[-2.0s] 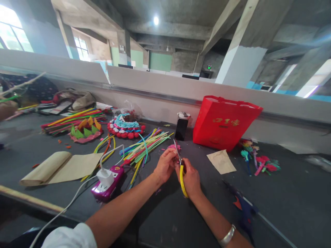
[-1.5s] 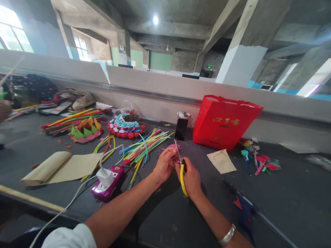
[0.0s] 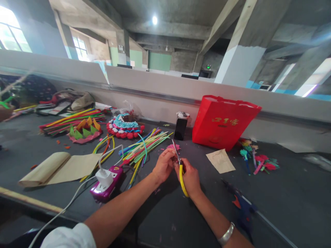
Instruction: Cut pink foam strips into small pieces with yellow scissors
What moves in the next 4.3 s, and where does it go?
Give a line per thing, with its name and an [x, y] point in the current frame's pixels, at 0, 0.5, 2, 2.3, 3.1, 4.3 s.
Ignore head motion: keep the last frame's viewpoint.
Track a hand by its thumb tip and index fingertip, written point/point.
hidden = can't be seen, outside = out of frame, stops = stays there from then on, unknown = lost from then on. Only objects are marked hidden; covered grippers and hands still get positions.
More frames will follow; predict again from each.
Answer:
scissors with yellow and red handles: [180, 167] [185, 166] [181, 166] [182, 166] [191, 166] [191, 166]
left hand: [176, 153]/[175, 154] [175, 152]/[174, 154] [175, 152]/[174, 154] [174, 152]/[173, 155] [182, 162]/[182, 164] [182, 161]/[182, 163]
right hand: [177, 164]/[177, 163] [179, 161]/[180, 162] [176, 164]/[178, 161] [177, 164]/[179, 161] [184, 159]/[183, 165] [184, 159]/[185, 167]

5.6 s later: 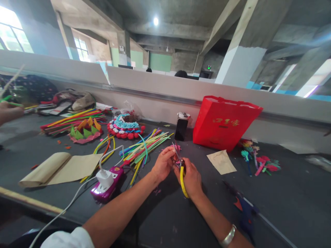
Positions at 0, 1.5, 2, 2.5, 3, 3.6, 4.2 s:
scissors with yellow and red handles: [182, 168] [181, 167] [182, 168] [207, 168] [214, 187] [221, 193] [221, 193]
pile of pink foam pieces: [176, 147] [176, 147] [176, 147] [176, 147] [176, 147] [176, 148] [167, 182]
right hand: [176, 166]/[180, 161] [177, 166]/[180, 162] [178, 164]/[180, 164] [204, 170]/[206, 166] [213, 188]/[214, 176] [176, 148]/[178, 143] [170, 175]/[165, 167]

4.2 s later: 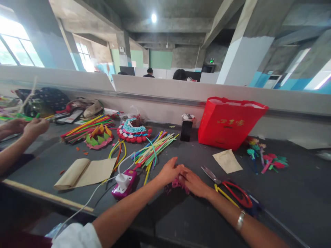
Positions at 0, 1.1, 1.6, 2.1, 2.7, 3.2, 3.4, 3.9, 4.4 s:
pile of pink foam pieces: [177, 183] [191, 191] [188, 196] [185, 199] [182, 203] stops
left hand: [181, 163]/[179, 157] [152, 145]/[151, 143] [171, 155]/[171, 149] [180, 180]/[180, 172] [175, 203]/[177, 184] [195, 190]/[194, 183] [196, 185]/[195, 176] [179, 160]/[180, 158] [183, 162]/[185, 163]
right hand: [179, 175]/[174, 168] [165, 184]/[157, 171] [167, 182]/[163, 170] [177, 189]/[176, 175] [187, 195]/[182, 190] [193, 185]/[187, 181] [197, 179]/[192, 177] [185, 168]/[182, 168] [185, 167]/[185, 171]

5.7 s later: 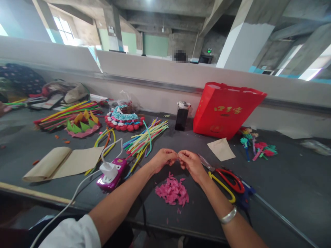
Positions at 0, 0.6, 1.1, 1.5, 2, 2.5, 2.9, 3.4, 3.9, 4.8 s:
small pink foam piece: [178, 156] [178, 154] [180, 155] [171, 153] [176, 154] [177, 154] [178, 154] [175, 154] hidden hidden
left hand: [179, 156]/[178, 160] [179, 153]/[179, 157] [182, 157]/[181, 159] [169, 150]/[171, 151] [171, 155]/[173, 156] [175, 154]/[176, 156] [176, 154]/[178, 155] [171, 150]/[175, 147] [165, 142]/[167, 141] [180, 153]/[186, 161]
right hand: [179, 155]/[179, 157] [180, 154]/[180, 155] [183, 152]/[182, 154] [184, 151]/[183, 152] [180, 153]/[180, 153] [178, 156]/[177, 155] [180, 155]/[179, 157] [172, 164]/[172, 170] [170, 162]/[167, 161] [188, 183]/[185, 178]

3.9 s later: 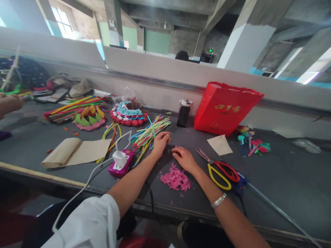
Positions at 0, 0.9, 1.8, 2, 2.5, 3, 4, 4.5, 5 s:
left hand: [169, 136]/[170, 134] [183, 145]/[188, 153] [187, 156]/[184, 157] [186, 154]/[182, 156] [178, 147]/[178, 146] [178, 146]/[179, 148] [178, 144]/[174, 148] [176, 143]/[173, 147] [180, 144]/[178, 149]
right hand: [173, 154]/[170, 152] [190, 171]/[187, 168] [185, 156]/[185, 157] [184, 155]/[183, 155] [181, 163]/[178, 163] [180, 158]/[178, 160] [186, 152]/[185, 153] [176, 162]/[174, 163] [179, 164]/[179, 165]

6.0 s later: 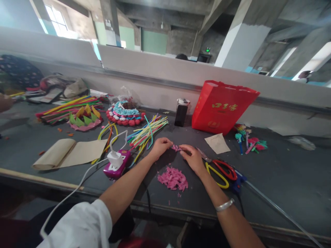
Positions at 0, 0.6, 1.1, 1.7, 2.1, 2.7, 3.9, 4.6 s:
small pink foam piece: hidden [174, 163] [180, 152] stops
left hand: [174, 143]/[172, 146] [178, 144]/[176, 148] [182, 155]/[181, 156] [182, 151]/[181, 154] [180, 149]/[179, 152] [181, 150]/[179, 154] [179, 147]/[179, 150] [182, 151]/[178, 153]
right hand: [182, 151]/[180, 148] [175, 161]/[175, 162] [180, 152]/[179, 155] [182, 151]/[181, 150] [185, 148]/[183, 148] [181, 151]/[180, 150] stops

